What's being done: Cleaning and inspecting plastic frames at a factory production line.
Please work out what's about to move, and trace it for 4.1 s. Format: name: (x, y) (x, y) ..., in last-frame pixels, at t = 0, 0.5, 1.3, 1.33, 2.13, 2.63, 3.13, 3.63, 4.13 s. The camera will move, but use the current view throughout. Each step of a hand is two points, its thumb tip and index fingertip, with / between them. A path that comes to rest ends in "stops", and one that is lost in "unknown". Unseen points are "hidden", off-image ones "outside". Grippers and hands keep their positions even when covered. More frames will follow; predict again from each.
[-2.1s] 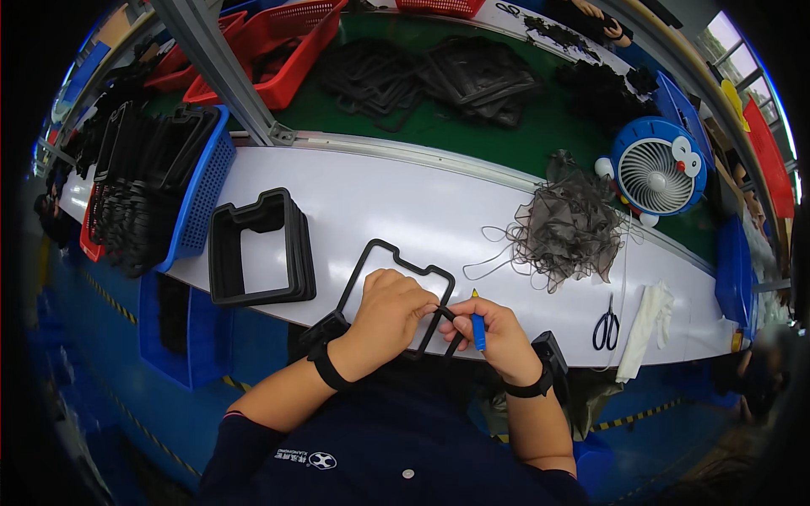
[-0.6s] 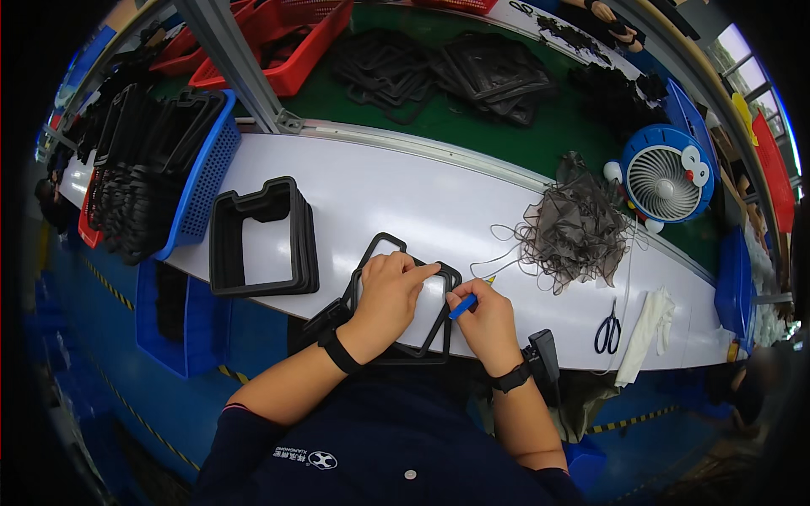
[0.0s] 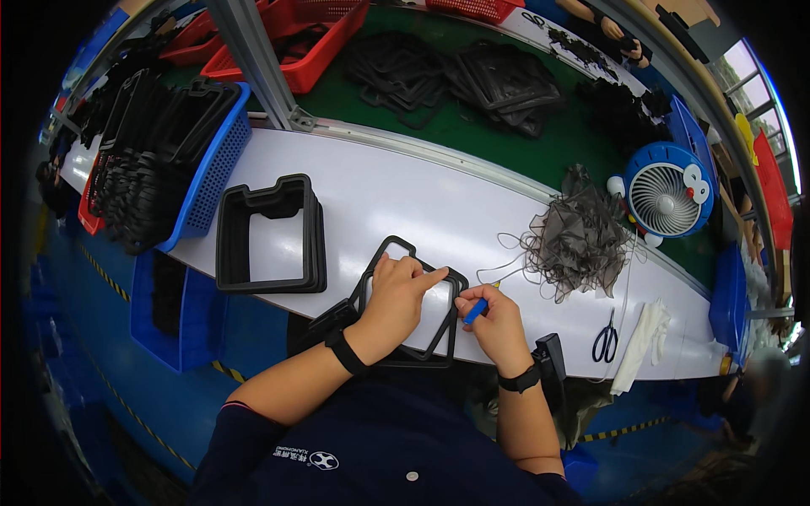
blue trimming tool with yellow tip: (480, 306) (494, 328) (480, 337) (480, 337) (469, 290) (484, 313) (475, 315) (481, 305) (473, 298)
black notched plastic frame: (409, 320) (408, 320) (410, 321) (410, 322) (107, 180) hidden hidden hidden hidden
left hand: (422, 286)/(443, 273) (394, 326)/(387, 326) (361, 354)/(358, 357) (360, 353)/(357, 356) (84, 231)/(90, 222) (123, 273)/(134, 286) (350, 345)/(360, 336) (353, 330)/(363, 329) (348, 318)/(357, 321)
right hand: (463, 301)/(462, 299) (481, 320)/(477, 317) (449, 335)/(465, 333) (449, 335)/(465, 333) (446, 287)/(441, 277) (463, 305)/(474, 312) (445, 317)/(471, 310) (456, 304)/(475, 290) (448, 296)/(458, 286)

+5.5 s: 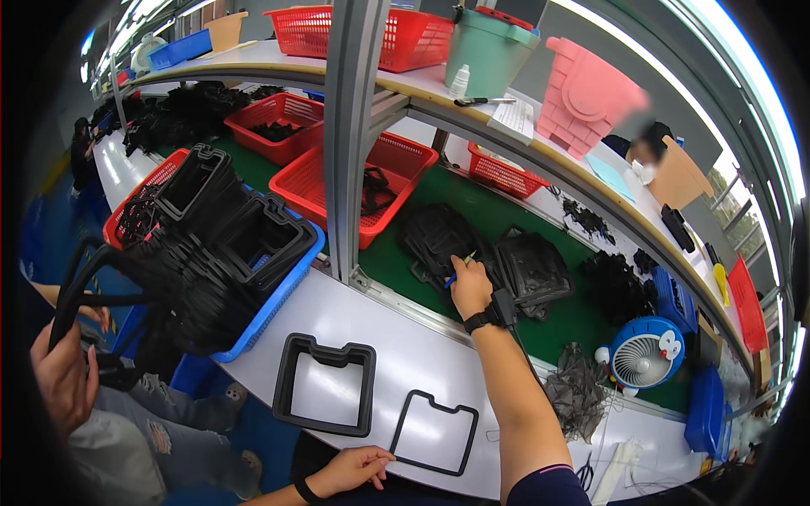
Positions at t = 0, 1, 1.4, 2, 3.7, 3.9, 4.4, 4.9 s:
blue trimming tool with yellow tip: (458, 271) (483, 442) (567, 432) (495, 419) (379, 365) (375, 371) (478, 437) (499, 444)
black notched plastic frame: hidden (465, 403) (453, 436) (413, 483) hidden hidden (388, 470) (416, 460)
left hand: (386, 462)/(394, 461) (433, 455)/(451, 434) (420, 471)/(426, 462) (389, 480)/(395, 477) (328, 489)/(342, 487) outside/(349, 494) (351, 447)/(363, 442) (390, 434)/(403, 424)
right hand: (453, 276)/(455, 262) (472, 449)/(476, 446) (555, 422)/(555, 418) (475, 419)/(480, 413) (336, 354)/(348, 342) (337, 353)/(338, 343) (465, 430)/(446, 419) (479, 444)/(478, 425)

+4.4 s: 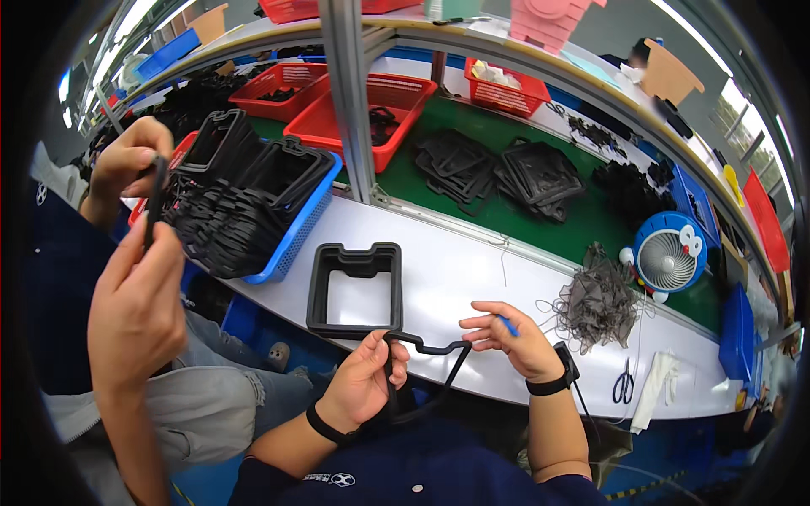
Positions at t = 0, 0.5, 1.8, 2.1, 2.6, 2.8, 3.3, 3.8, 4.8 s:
blue trimming tool with yellow tip: (509, 325) (533, 340) (499, 270) (416, 254) (459, 265) (464, 266) hidden hidden hidden
black notched plastic frame: (424, 374) (453, 368) (415, 304) (363, 289) (359, 292) (359, 292) (359, 292) (359, 292) hidden
left hand: (383, 342)/(394, 335) (423, 332)/(435, 322) (366, 351)/(363, 320) (310, 307)/(300, 288) (188, 273)/(180, 265) (168, 243)/(172, 230) (129, 228)/(127, 204) (148, 201)/(134, 196) (159, 168)/(156, 163)
right hand: (494, 316)/(475, 311) (512, 340)/(510, 322) (475, 268)/(473, 266) (399, 251)/(400, 244) (451, 252)/(447, 255) (454, 253)/(451, 254) (452, 262)/(447, 260) (458, 263)/(456, 260) (489, 304)/(489, 300)

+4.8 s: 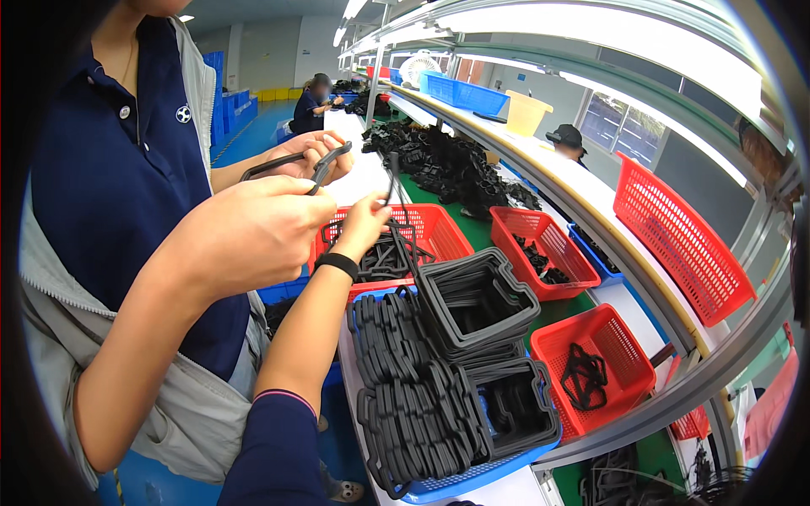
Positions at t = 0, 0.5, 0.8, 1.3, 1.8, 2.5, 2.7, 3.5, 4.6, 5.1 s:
black notched plastic frame: (400, 220) (380, 245) (384, 238) (376, 246) (373, 246) (388, 227) (391, 232) hidden (386, 233) (375, 242)
left hand: (389, 214)/(390, 204) (369, 261)/(365, 256) (382, 219)/(377, 217) (366, 250)/(357, 248) (359, 266)/(354, 261) (384, 226)/(390, 219) (373, 229)/(378, 221) (361, 277)/(362, 262) (389, 219)/(392, 213) (398, 216)/(392, 210)

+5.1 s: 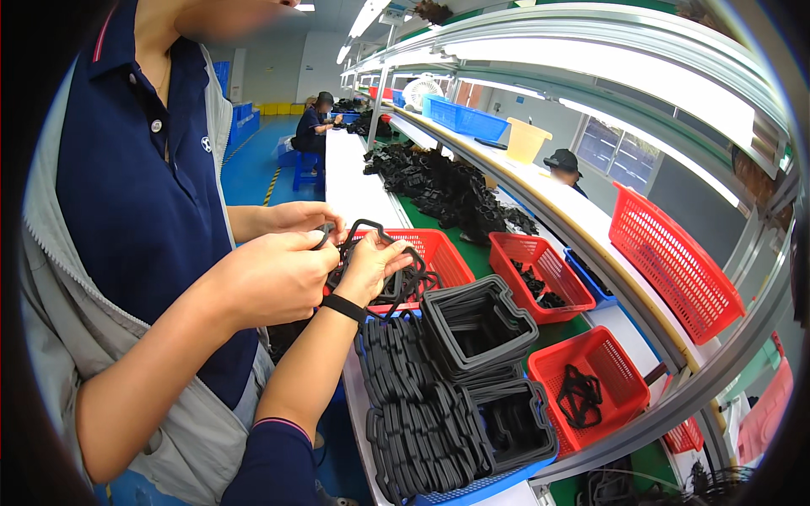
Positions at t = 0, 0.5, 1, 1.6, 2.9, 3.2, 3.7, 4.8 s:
black notched plastic frame: (381, 267) (378, 267) (368, 250) (371, 249) (352, 255) (344, 259) hidden (379, 282)
left hand: (404, 242)/(398, 237) (394, 238)/(384, 236) (386, 234)/(386, 225) (389, 240)/(393, 227) (353, 270)/(347, 252) (342, 275)/(333, 255) (400, 299)/(403, 295) (379, 308)/(408, 285)

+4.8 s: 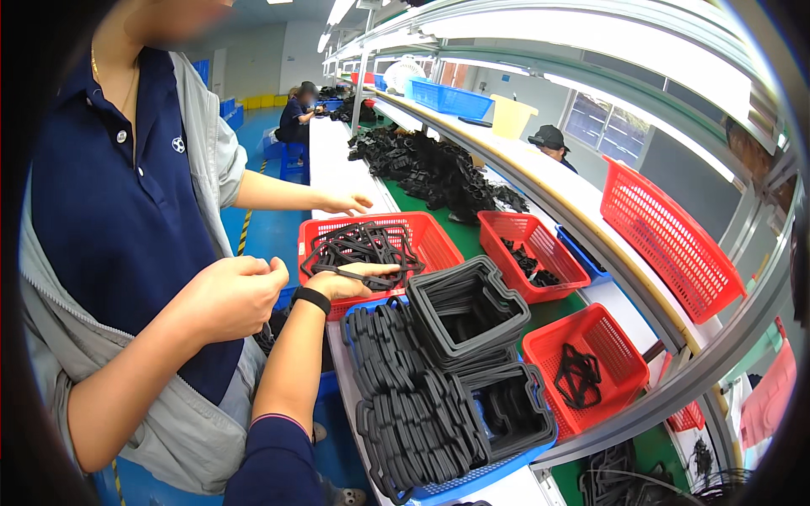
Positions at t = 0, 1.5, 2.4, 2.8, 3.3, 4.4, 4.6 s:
left hand: (367, 296)/(395, 271) (392, 253)/(394, 245) (368, 287)/(377, 278) (352, 424)/(335, 402) (352, 410)/(367, 407) (335, 360)/(356, 358) (340, 358)/(360, 354)

